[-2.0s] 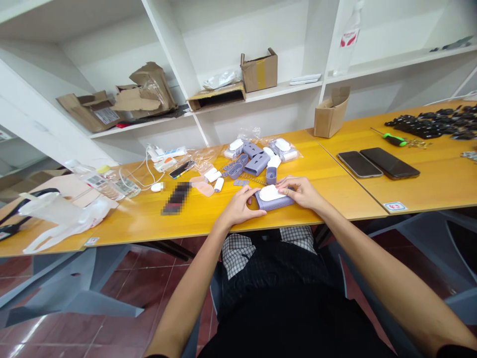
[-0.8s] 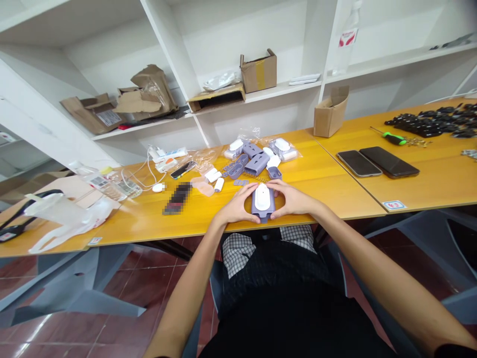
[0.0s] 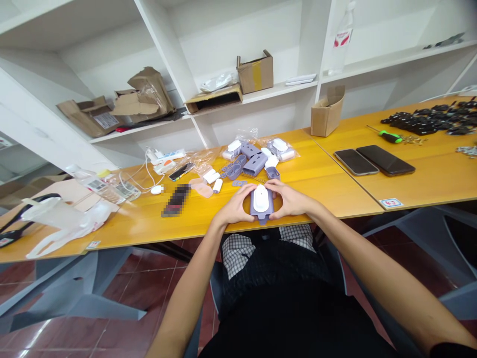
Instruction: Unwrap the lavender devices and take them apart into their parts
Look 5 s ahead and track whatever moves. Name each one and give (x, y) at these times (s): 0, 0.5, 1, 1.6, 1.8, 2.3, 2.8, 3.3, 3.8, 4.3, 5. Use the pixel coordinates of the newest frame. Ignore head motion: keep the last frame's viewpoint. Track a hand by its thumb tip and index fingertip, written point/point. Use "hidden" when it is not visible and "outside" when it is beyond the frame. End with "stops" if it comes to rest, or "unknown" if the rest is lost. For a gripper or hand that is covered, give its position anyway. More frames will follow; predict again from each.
left hand: (257, 220)/(261, 189) (263, 213)/(256, 185) (261, 207)/(256, 187) (264, 214)/(258, 190) (265, 215)/(257, 191) (264, 211)/(256, 190) (261, 210)/(258, 199) (261, 210)/(255, 201) (265, 214)/(260, 192) (267, 214)/(262, 187) (271, 208)/(265, 186)
right hand: (269, 220)/(257, 190) (273, 203)/(270, 187) (278, 192)/(277, 186) (265, 197)/(265, 199) (266, 196)/(267, 199) (268, 192)/(267, 191) (269, 200)/(264, 183) (267, 209)/(260, 180) (267, 214)/(256, 184) (266, 214)/(257, 182) (266, 195)/(268, 193)

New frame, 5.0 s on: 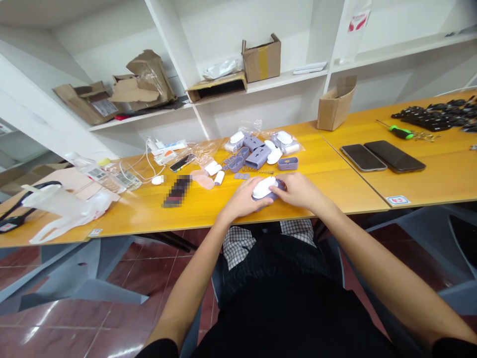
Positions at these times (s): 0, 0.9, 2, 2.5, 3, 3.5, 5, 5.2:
lavender device with white oval top: (265, 190) (267, 196) (271, 201) (274, 204) (270, 192) stops
left hand: (274, 202)/(268, 180) (272, 213)/(269, 188) (270, 217)/(268, 190) (271, 220)/(269, 192) (269, 206)/(263, 180) (260, 196)/(261, 181) (267, 209)/(262, 178) (270, 211)/(262, 176)
right hand: (269, 189)/(271, 187) (264, 192)/(265, 194) (266, 216)/(252, 188) (270, 196)/(260, 194) (276, 174)/(268, 177) (279, 208)/(265, 177) (275, 205)/(265, 178) (277, 202)/(266, 179)

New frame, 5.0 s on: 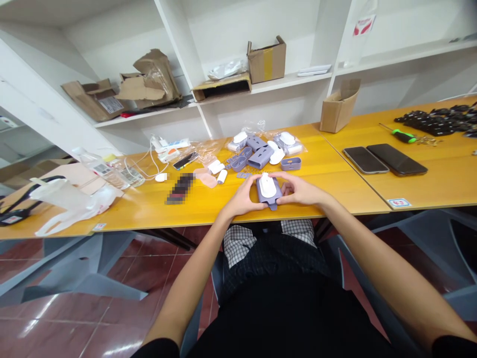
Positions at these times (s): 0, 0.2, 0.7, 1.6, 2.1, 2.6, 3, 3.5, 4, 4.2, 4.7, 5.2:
left hand: (269, 208)/(264, 177) (271, 209)/(264, 174) (272, 211)/(267, 178) (272, 214)/(271, 181) (273, 212)/(266, 190) (273, 214)/(268, 175) (268, 206)/(268, 175) (265, 206)/(267, 177) (263, 206)/(270, 180) (264, 206)/(268, 183) stops
right hand: (276, 204)/(267, 177) (278, 200)/(268, 178) (271, 196)/(267, 181) (273, 198)/(272, 186) (275, 192)/(281, 190) (272, 201)/(268, 171) (269, 203)/(265, 174) (270, 214)/(261, 179) (272, 209)/(263, 181) stops

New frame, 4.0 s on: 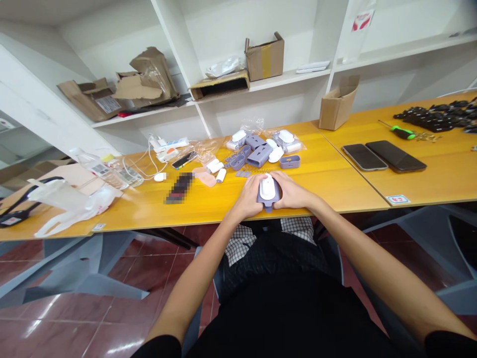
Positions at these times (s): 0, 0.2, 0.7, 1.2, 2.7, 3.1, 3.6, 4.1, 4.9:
left hand: (262, 204)/(269, 179) (264, 204)/(267, 181) (265, 204)/(266, 181) (265, 205)/(268, 184) (278, 205)/(273, 184) stops
right hand: (271, 207)/(263, 179) (271, 207)/(263, 182) (271, 208)/(264, 182) (272, 208)/(264, 182) (277, 185)/(275, 187) (278, 184)/(276, 190) stops

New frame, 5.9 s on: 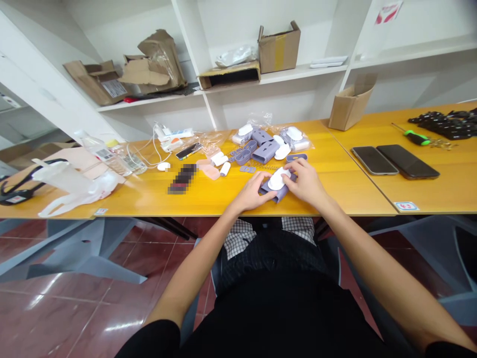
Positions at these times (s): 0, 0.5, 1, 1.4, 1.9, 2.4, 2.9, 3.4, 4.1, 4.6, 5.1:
left hand: (278, 193)/(275, 178) (278, 201)/(278, 176) (276, 202)/(274, 176) (277, 201)/(274, 174) (276, 193)/(272, 174) (275, 188)/(268, 169) (277, 195)/(271, 166) (267, 204)/(281, 175) (268, 196)/(273, 170) (270, 198)/(272, 173) (268, 198)/(271, 177)
right hand: (283, 176)/(282, 171) (277, 201)/(269, 169) (276, 200)/(268, 172) (276, 201)/(267, 173) (277, 181)/(282, 172) (273, 198)/(273, 172) (265, 199)/(274, 179) (273, 210)/(268, 169) (272, 196)/(266, 169) (269, 196)/(264, 168) (267, 195)/(263, 169)

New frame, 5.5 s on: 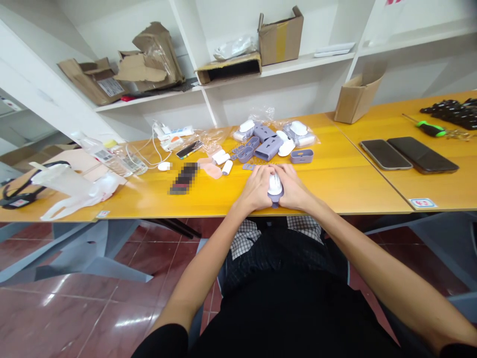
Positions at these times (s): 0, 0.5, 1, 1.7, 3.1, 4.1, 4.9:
lavender device with white oval top: (275, 187) (275, 185) (276, 180) (273, 181) (270, 178) (273, 170) (270, 158)
left hand: (273, 197)/(277, 176) (275, 195)/(276, 171) (280, 202)/(272, 160) (273, 197)/(268, 172) (275, 196)/(277, 166) (268, 184)/(268, 159) (261, 169)/(257, 163)
right hand: (272, 195)/(266, 167) (272, 194)/(266, 167) (288, 194)/(276, 165) (289, 176)/(281, 173) (281, 181)/(277, 187) (282, 188)/(264, 160) (281, 159)/(282, 147)

